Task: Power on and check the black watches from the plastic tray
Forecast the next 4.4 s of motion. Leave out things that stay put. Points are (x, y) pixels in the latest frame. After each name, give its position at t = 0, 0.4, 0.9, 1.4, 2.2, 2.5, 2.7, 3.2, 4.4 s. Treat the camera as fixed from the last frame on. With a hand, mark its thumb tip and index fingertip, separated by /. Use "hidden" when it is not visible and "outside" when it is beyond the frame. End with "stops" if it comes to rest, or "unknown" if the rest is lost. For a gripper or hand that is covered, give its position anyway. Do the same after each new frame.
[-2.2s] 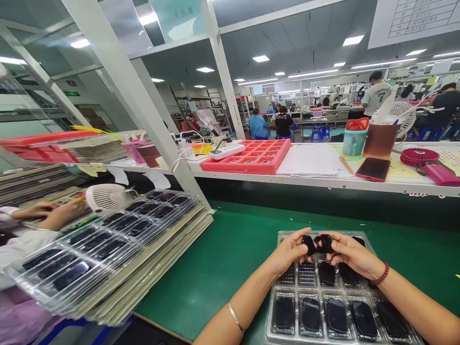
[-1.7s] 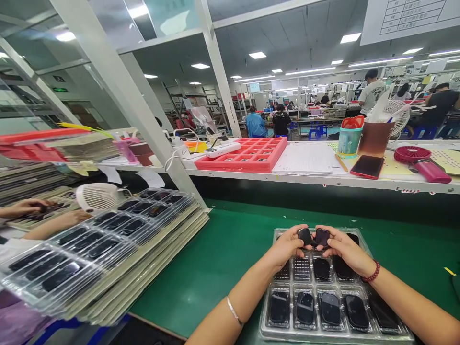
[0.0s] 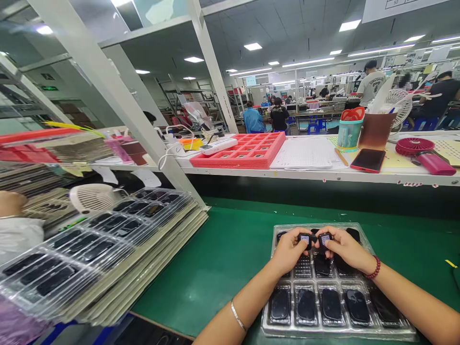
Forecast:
left hand: (311, 241)/(313, 235) (309, 241)/(313, 235) (309, 236)/(313, 236) (303, 239)/(310, 231) (305, 233)/(311, 232) (305, 233)/(311, 233) (308, 246)/(310, 228) (307, 242)/(312, 233) (306, 242)/(309, 231)

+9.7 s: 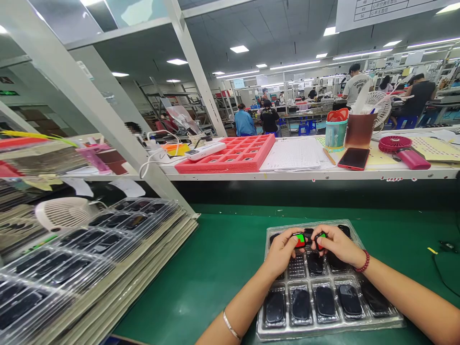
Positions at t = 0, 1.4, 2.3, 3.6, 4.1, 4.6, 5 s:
black smartwatch body: (298, 241) (296, 238) (297, 239) (294, 238) (290, 233) (287, 227) (295, 233)
black smartwatch body: (321, 240) (315, 237) (317, 240) (315, 238) (318, 230) (321, 223) (317, 230)
left hand: (299, 236)/(304, 232) (301, 245)/(303, 230) (299, 247)/(304, 230) (302, 250)/(298, 224) unknown
right hand: (314, 240)/(313, 241) (317, 246)/(308, 234) (317, 244)/(309, 237) (318, 249)/(311, 226) unknown

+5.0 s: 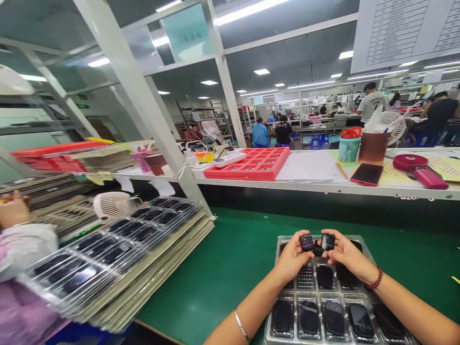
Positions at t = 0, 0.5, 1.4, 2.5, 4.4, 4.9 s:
black smartwatch body: (306, 242) (308, 245) (308, 247) (308, 248) hidden (322, 284)
black smartwatch body: (328, 241) (330, 248) (329, 251) (329, 251) (328, 252) outside
left hand: (314, 257)/(310, 234) (312, 252)/(313, 236) (313, 256)/(315, 241) (315, 255)/(316, 243) outside (327, 312)/(330, 266)
right hand: (326, 253)/(323, 234) (327, 257)/(320, 244) (329, 258)/(319, 248) (326, 256)/(318, 247) (326, 254)/(318, 245) outside/(397, 304)

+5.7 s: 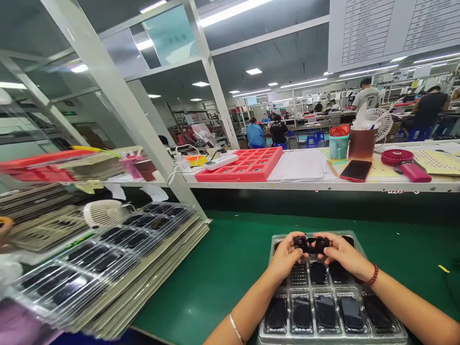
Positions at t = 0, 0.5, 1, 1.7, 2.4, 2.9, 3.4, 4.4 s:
black smartwatch body: (300, 244) (278, 275) (287, 258) (294, 244) stops
black smartwatch body: (321, 245) (380, 282) (342, 259) (315, 243) stops
left hand: (305, 251)/(305, 237) (280, 286)/(292, 246) unknown
right hand: (321, 249)/(315, 237) (363, 285)/(332, 240) unknown

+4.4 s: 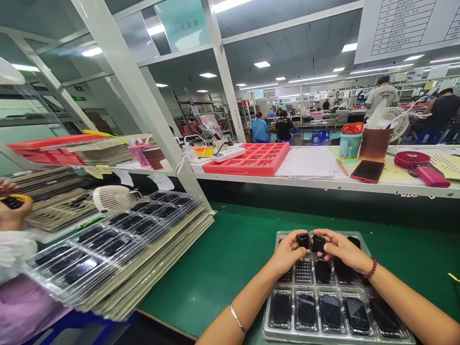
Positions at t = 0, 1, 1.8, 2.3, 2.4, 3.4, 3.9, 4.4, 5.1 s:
black smartwatch body: (303, 241) (286, 272) hidden hidden hidden hidden hidden hidden hidden
black smartwatch body: (319, 243) (306, 272) stops
black smartwatch body: (323, 271) hidden (315, 240) (318, 243) (318, 244) (317, 247) stops
black smartwatch body: (344, 271) hidden (338, 249) (335, 242) (336, 243) (340, 248) stops
left hand: (309, 250)/(308, 234) (287, 259)/(291, 261) (321, 244)/(322, 238) (320, 244)/(319, 231) (321, 245)/(319, 232) (320, 244)/(323, 241) (322, 248)/(323, 242) (322, 253)/(324, 244) (323, 247)/(323, 246)
right hand: (322, 245)/(313, 234) (305, 260)/(303, 263) (333, 248)/(337, 245) (339, 243)/(330, 228) (338, 245)/(330, 232) (338, 243)/(331, 242) (333, 248)/(327, 242) (334, 250)/(327, 243) (334, 244)/(328, 246)

